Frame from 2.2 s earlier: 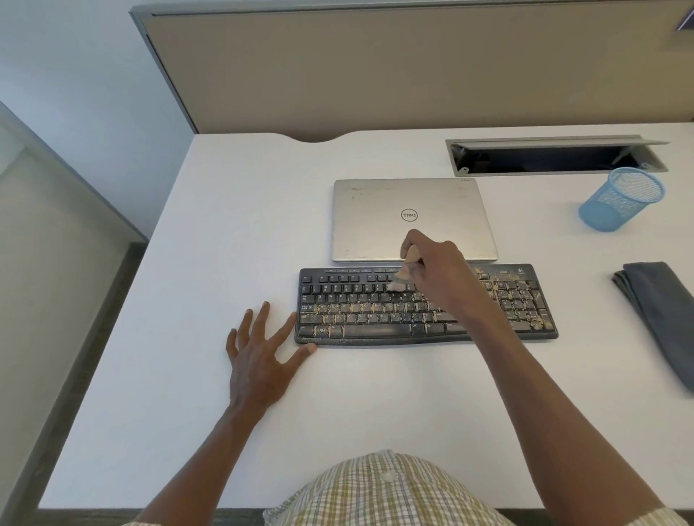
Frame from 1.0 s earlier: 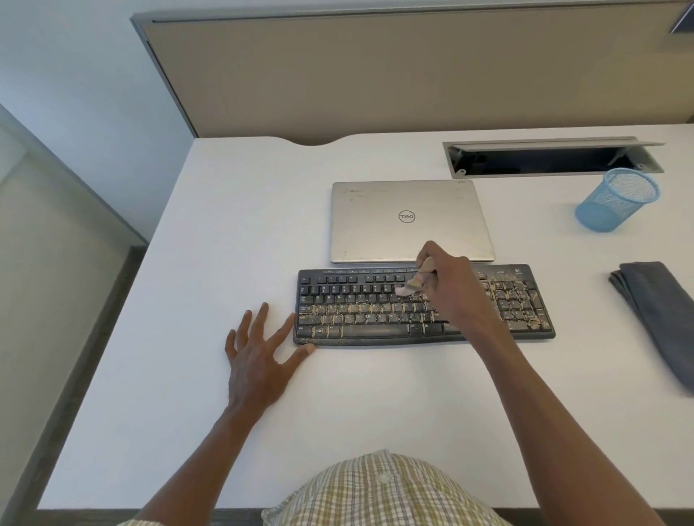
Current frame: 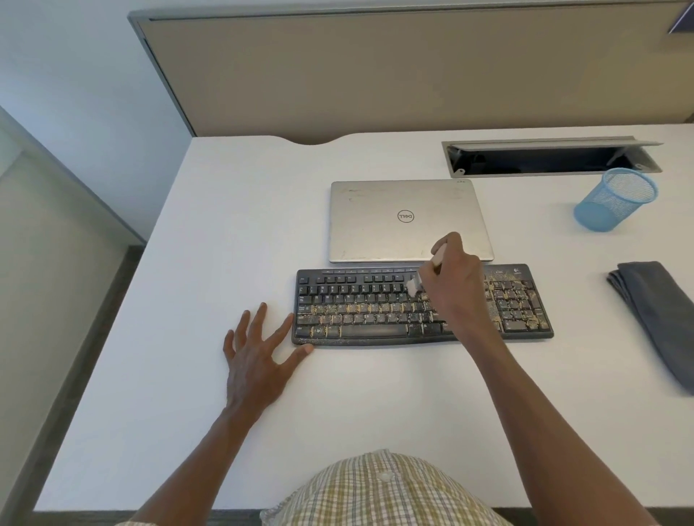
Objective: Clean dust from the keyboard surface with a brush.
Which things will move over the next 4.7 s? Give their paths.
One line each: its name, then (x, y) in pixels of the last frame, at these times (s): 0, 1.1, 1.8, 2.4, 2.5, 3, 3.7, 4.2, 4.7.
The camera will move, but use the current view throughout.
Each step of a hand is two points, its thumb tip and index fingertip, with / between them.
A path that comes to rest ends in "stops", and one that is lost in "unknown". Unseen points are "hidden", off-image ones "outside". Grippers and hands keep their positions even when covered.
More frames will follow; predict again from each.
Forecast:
small wooden-handled brush: (426, 271) (416, 268) (428, 270) (436, 267) (433, 270) (437, 273) (447, 274) (449, 274) (433, 283)
right hand: (433, 260)/(438, 254) (423, 263)/(426, 256) (435, 261)/(442, 254) (445, 258)/(449, 251) (443, 263)/(446, 256) (445, 263)/(449, 255) (456, 264)/(461, 256) (459, 265)/(463, 257) (449, 276)/(439, 278)

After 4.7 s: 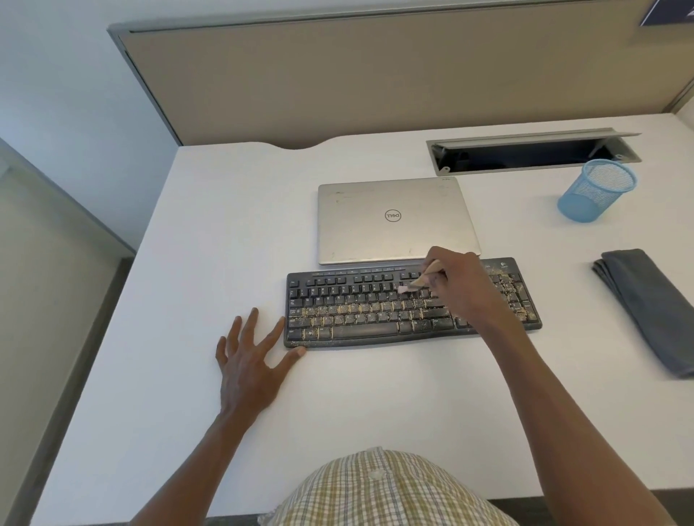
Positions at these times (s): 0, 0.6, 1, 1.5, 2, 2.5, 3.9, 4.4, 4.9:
small wooden-handled brush: (421, 280) (437, 278) (448, 278) (453, 273) (459, 260) (438, 262) (464, 272) (465, 276) (347, 269)
right hand: (435, 272)/(426, 274) (453, 268)/(442, 271) (464, 268)/(456, 273) (469, 268)/(458, 269) (473, 252)/(474, 252) (447, 256)/(451, 254) (477, 260)/(482, 259) (480, 262)/(485, 261) (356, 265)/(354, 259)

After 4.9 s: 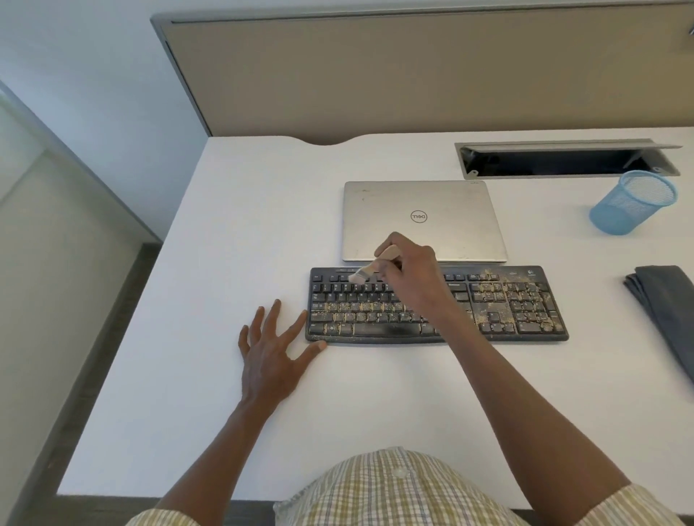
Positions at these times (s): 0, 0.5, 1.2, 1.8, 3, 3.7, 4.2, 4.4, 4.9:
small wooden-handled brush: (374, 267) (322, 267) (386, 269) (467, 269) (313, 270) (302, 283) (317, 293) (309, 292) (328, 287)
right hand: (383, 263)/(382, 257) (336, 263)/(328, 260) (402, 262)/(393, 258) (483, 265)/(476, 263) (323, 268)/(319, 273) (314, 280)/(308, 283) (329, 284)/(320, 290) (323, 285)/(317, 291) (333, 276)/(336, 272)

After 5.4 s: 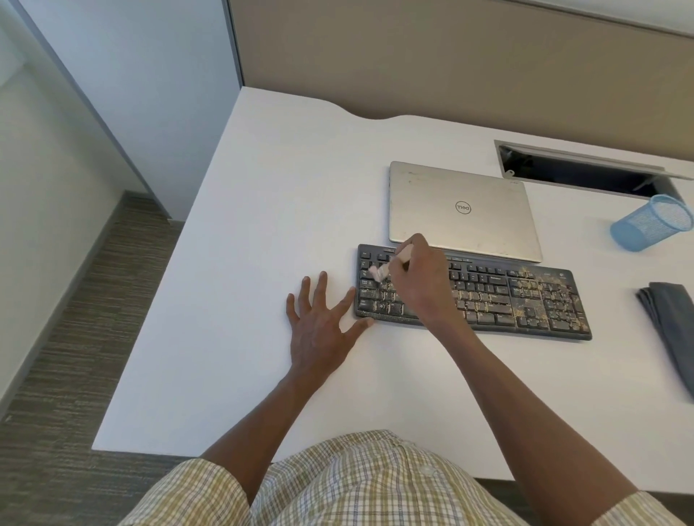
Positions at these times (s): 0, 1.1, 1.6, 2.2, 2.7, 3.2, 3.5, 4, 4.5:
small wooden-handled brush: (391, 264) (388, 272) (403, 258) (402, 257) (400, 270) (387, 261) (409, 264) (413, 255) (414, 260)
right hand: (400, 256)/(403, 253) (404, 267)/(394, 265) (413, 250)/(417, 248) (413, 253)/(417, 250) (419, 264)/(405, 261) (406, 256)/(397, 254) (424, 255)/(420, 251) (423, 250)/(425, 247) (425, 253)/(426, 249)

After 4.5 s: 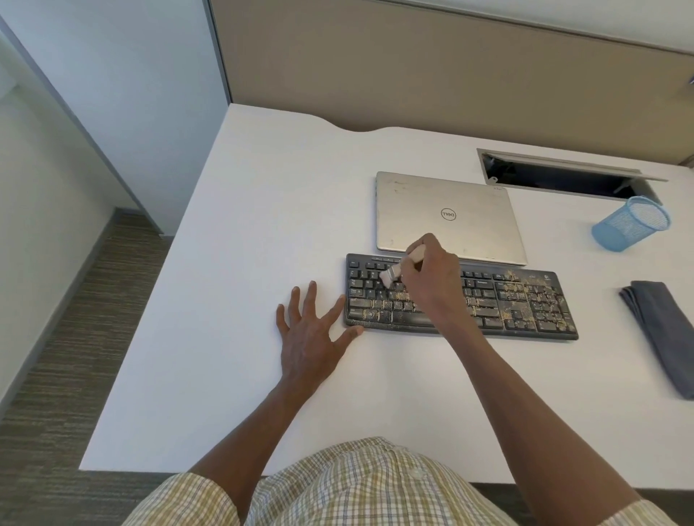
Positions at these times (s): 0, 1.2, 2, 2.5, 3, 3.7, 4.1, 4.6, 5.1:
small wooden-handled brush: (400, 267) (396, 279) (409, 276) (394, 271) (399, 279) (412, 265) (412, 274) (428, 265) (423, 280)
right hand: (410, 259)/(412, 256) (415, 275)/(402, 273) (418, 264)/(421, 260) (410, 265)/(401, 264) (415, 275)/(404, 272) (421, 255)/(426, 253) (421, 266)/(422, 263) (437, 259)/(441, 255) (433, 266)/(437, 262)

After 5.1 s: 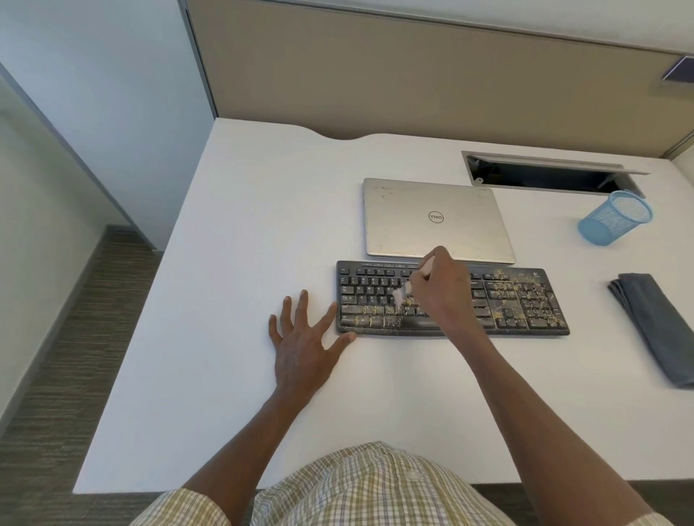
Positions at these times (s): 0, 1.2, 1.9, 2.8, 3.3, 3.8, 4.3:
small wooden-handled brush: (412, 283) (396, 283) (391, 282) (422, 278) (425, 271) (424, 273) (404, 275)
right hand: (421, 269)/(424, 265) (410, 276)/(399, 275) (411, 273)/(399, 273) (428, 269)/(433, 266) (433, 264)/(437, 261) (432, 263)/(436, 259) (419, 269)/(411, 267)

